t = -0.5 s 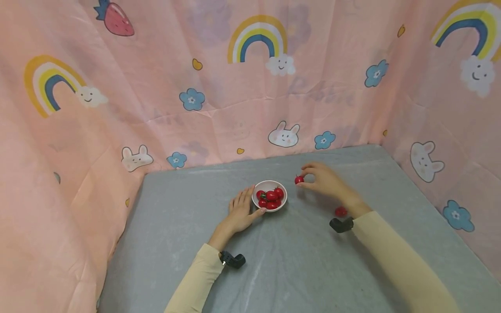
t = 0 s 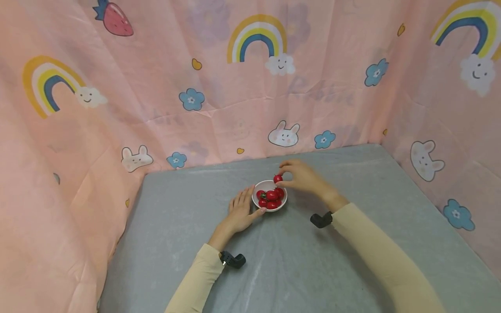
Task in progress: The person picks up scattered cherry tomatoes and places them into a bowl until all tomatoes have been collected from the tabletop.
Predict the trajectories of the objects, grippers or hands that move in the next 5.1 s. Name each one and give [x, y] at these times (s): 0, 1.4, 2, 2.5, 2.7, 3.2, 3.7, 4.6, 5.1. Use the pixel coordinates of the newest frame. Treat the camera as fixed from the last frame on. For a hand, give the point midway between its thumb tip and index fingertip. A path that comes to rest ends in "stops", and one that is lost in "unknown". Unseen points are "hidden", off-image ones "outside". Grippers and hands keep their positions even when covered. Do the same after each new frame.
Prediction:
red cherry tomato: [278, 179] [268, 187] stops
red cherry tomato: [341, 211] [341, 211] [341, 211] [341, 211] [341, 211] [342, 210] [344, 211] [343, 200] [331, 196]
right hand: [284, 181] [289, 183] [316, 190] [336, 198] [341, 201] [344, 209] [348, 211] [347, 201] [336, 197]

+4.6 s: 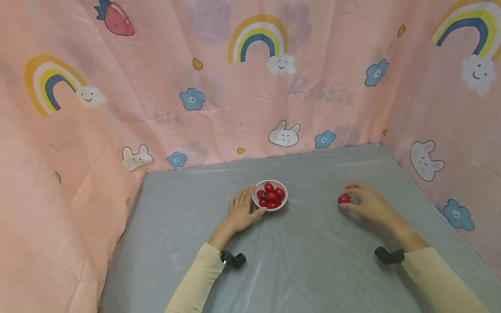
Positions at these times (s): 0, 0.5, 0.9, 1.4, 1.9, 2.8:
red cherry tomato: [344, 200] [331, 196] [311, 191] [286, 185] [278, 179] [275, 184]
right hand: [348, 201] [336, 197] [316, 192] [292, 186] [284, 181] [284, 181]

